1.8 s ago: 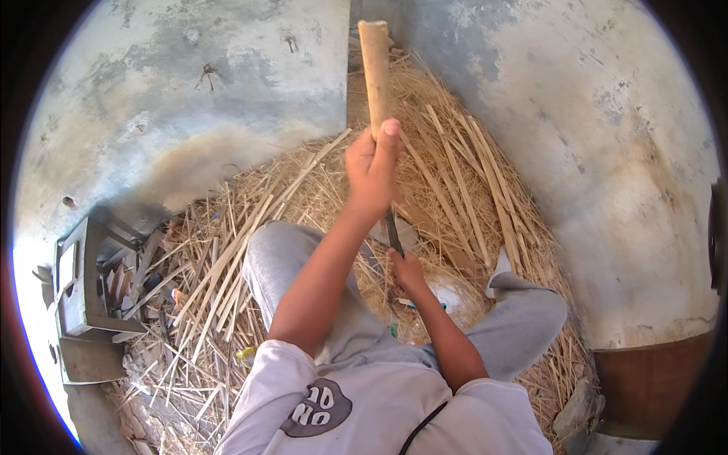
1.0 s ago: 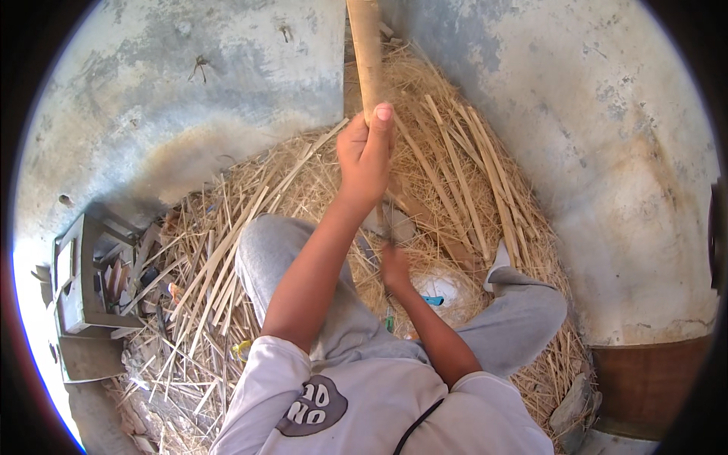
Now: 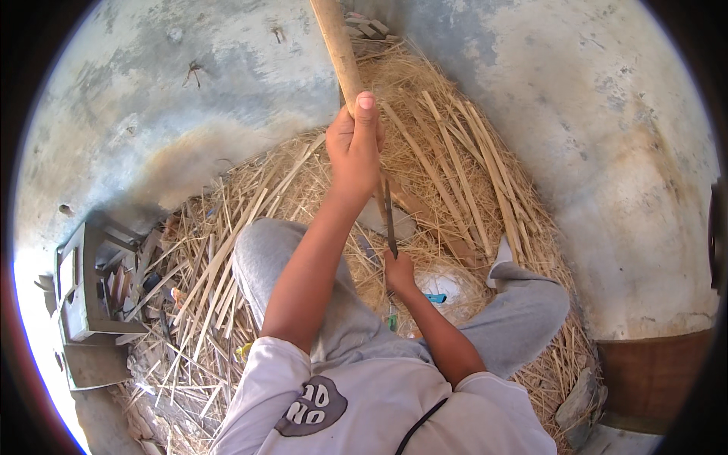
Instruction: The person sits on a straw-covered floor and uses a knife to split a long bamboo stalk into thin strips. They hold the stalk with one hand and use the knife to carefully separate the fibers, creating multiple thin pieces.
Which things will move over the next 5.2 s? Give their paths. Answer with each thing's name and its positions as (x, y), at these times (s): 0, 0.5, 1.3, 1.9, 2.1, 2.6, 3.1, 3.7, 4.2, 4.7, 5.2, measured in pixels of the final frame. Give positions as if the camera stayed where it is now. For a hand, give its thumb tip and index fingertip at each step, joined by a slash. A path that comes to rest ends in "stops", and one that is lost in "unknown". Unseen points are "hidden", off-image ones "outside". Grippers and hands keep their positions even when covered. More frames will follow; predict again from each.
long flat bamboo strip: (364, 136) (383, 140) (398, 146) (375, 148) (378, 152) (379, 149) (377, 148) (355, 146) (350, 143) (359, 139) (352, 143)
large black knife: (390, 227) (394, 231) (401, 226) (394, 228) (396, 223) (394, 228) (397, 229) (394, 241) (393, 250) (392, 224) (392, 235)
left hand: (364, 94)/(371, 126) (390, 99)/(394, 131) (407, 107)/(410, 137) (380, 113)/(386, 141) (379, 114)/(387, 143) (374, 106)/(386, 146) (372, 105)/(384, 148) (350, 107)/(363, 137) (346, 103)/(357, 133) (362, 99)/(370, 129) (344, 104)/(354, 137)
right hand: (388, 241)/(389, 251) (392, 243)/(394, 256) (400, 239)/(403, 255) (394, 245)/(393, 264) (396, 234)/(396, 255) (394, 243)/(395, 262) (398, 241)/(404, 261) (391, 254)/(391, 274) (390, 259)/(392, 278) (398, 237)/(398, 260) (392, 247)/(395, 269)

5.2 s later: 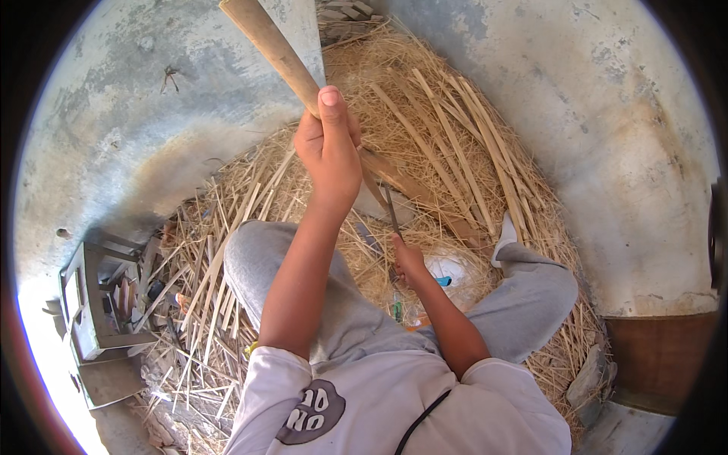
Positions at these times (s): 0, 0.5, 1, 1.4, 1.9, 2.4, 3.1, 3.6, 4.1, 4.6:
long flat bamboo strip: (338, 132) (352, 131) (354, 132) (331, 127) (342, 126) (355, 126) (359, 126) (355, 125) (350, 120) (337, 123)
large black knife: (394, 220) (396, 224) (395, 225) (397, 242) (408, 217) (395, 224) (420, 191) (408, 205) (393, 200) (383, 220)
left hand: (325, 90)/(340, 125) (344, 87)/(356, 124) (349, 91)/(358, 128) (311, 79)/(325, 113) (291, 76)/(329, 126) (314, 71)/(344, 124) (335, 75)/(350, 119) (331, 71)/(348, 111) (323, 70)/(343, 107) (306, 78)/(327, 113)
right hand: (395, 232)/(398, 255) (395, 233)/(399, 254) (387, 234)/(390, 252) (390, 255)/(393, 273) (403, 231)/(403, 251) (394, 237)/(393, 258) (419, 204)/(414, 222) (406, 217)/(402, 233) (395, 222)/(396, 244) (380, 231)/(380, 239)

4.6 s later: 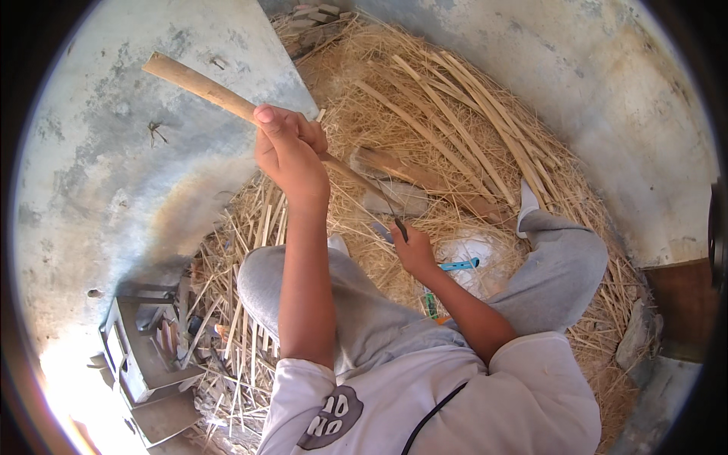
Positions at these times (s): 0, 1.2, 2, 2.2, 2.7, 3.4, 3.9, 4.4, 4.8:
long flat bamboo strip: (301, 141) (340, 132) (349, 130) (342, 127) (346, 126) (348, 122) (335, 124) stops
large black knife: (395, 216) (407, 206) (414, 208) (415, 179) (426, 172) (411, 185) (423, 172) stops
left hand: (255, 109)/(291, 133) (319, 86)/(340, 120) (324, 83)/(350, 109) (320, 80)/(343, 112) (320, 75)/(342, 107) (327, 78)/(345, 114) (308, 83)/(330, 114) (309, 83)/(333, 113) (325, 80)/(344, 114)
right hand: (394, 228)/(397, 236) (411, 222)/(416, 239) (412, 217)/(413, 242) (418, 207)/(420, 231) (418, 204)/(415, 222) (414, 206)/(417, 230) (421, 203)/(418, 218) (412, 213)/(404, 227) (420, 201)/(417, 223)

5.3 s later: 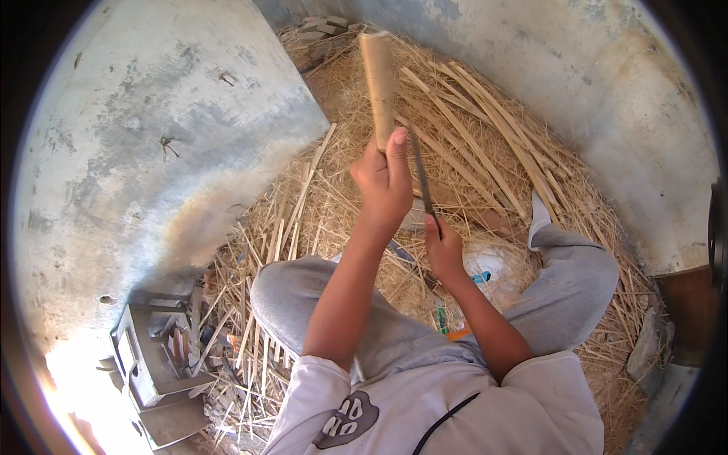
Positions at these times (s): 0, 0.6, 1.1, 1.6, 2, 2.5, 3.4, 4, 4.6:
long flat bamboo strip: (387, 159) (352, 153) (346, 151) (328, 158) (324, 154) (339, 146) (322, 151) (316, 154) (311, 173)
large black knife: (424, 190) (450, 200) (427, 220) (402, 225) (426, 211) (403, 237) (400, 221) (399, 237) (412, 247)
left hand: (395, 132)/(399, 157) (325, 116)/(347, 143) (321, 110)/(344, 138) (290, 123)/(320, 148) (289, 119)/(317, 142) (314, 105)/(337, 132) (285, 113)/(316, 138) (273, 122)/(300, 149) (290, 141)/(272, 173)
right hand: (427, 220)/(426, 235) (429, 232)/(421, 248) (424, 239)/(422, 249) (408, 241)/(405, 257) (421, 232)/(417, 244) (411, 240)/(410, 256) (406, 236)/(410, 256) (402, 243)/(402, 258) (406, 248)/(406, 266)

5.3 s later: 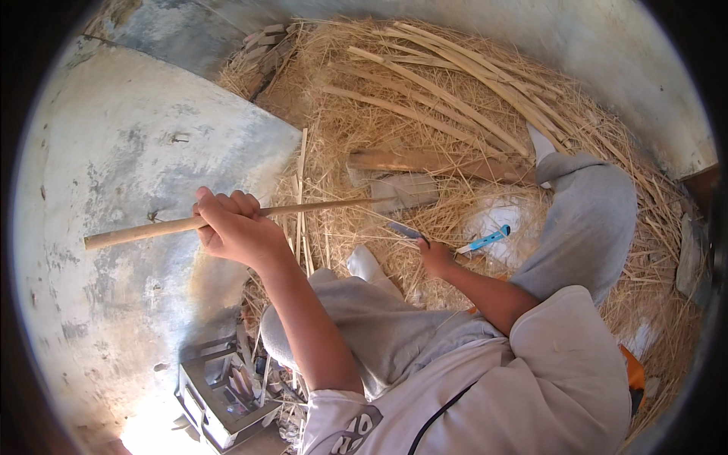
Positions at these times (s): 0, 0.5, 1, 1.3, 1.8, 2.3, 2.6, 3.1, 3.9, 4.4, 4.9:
long flat bamboo strip: (253, 213) (234, 317) (314, 293) (399, 186) (420, 206) (439, 221) (456, 240) (410, 176) (416, 197) (410, 178) (433, 209)
large black knife: (419, 232) (418, 196) (506, 52) (544, 38) (559, 72) (551, 62) (530, 42) (420, 100) (434, 109) (477, 34) (482, 62)
left hand: (203, 193)/(219, 223) (190, 331)/(213, 327) (263, 361)/(261, 335) (475, 436)/(498, 394) outside (436, 453)/(447, 410) (445, 295)/(437, 295) (404, 282)/(411, 301) (404, 289)/(409, 307) (398, 296)/(403, 311) (395, 316)/(423, 280)
right hand: (413, 242)/(418, 252) (410, 193)/(422, 214) (455, 85)/(468, 93) (495, 66)/(499, 69) (514, 92)/(535, 103) (509, 97)/(531, 107) (498, 91)/(519, 105) (479, 136)/(489, 132) (457, 158)/(476, 151) (507, 81)/(510, 112) (454, 77)/(460, 87)

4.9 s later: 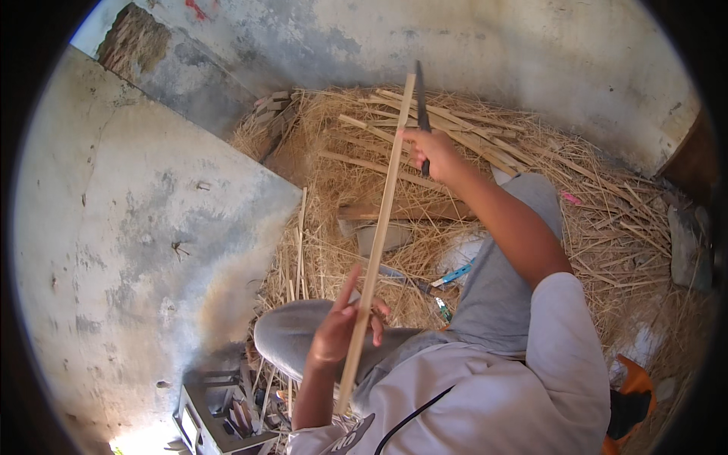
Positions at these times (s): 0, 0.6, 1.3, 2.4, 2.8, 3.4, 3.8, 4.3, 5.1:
long flat bamboo strip: (381, 232) (296, 246) (266, 245) (253, 233) (251, 226) (248, 225) (248, 231) (247, 237) (257, 236)
large black knife: (422, 118) (414, 181) (400, 182) (378, 205) (372, 209) (370, 243) (361, 194) (359, 221) (370, 239)
left hand: (347, 306)/(373, 283) (240, 257)/(266, 264) (233, 213)/(246, 216) (205, 217)/(230, 223) (208, 204)/(232, 210) (205, 206)/(231, 215) (204, 213)/(229, 219) (201, 221)/(224, 227) (214, 219)/(239, 228)
right hand: (401, 134)/(407, 141) (399, 181)/(402, 190) (395, 188)/(402, 198) (366, 244)/(372, 246) (369, 244)/(378, 248) (369, 255)/(379, 261) (362, 230)/(368, 237) (359, 236)/(370, 241) (383, 251)/(390, 257)

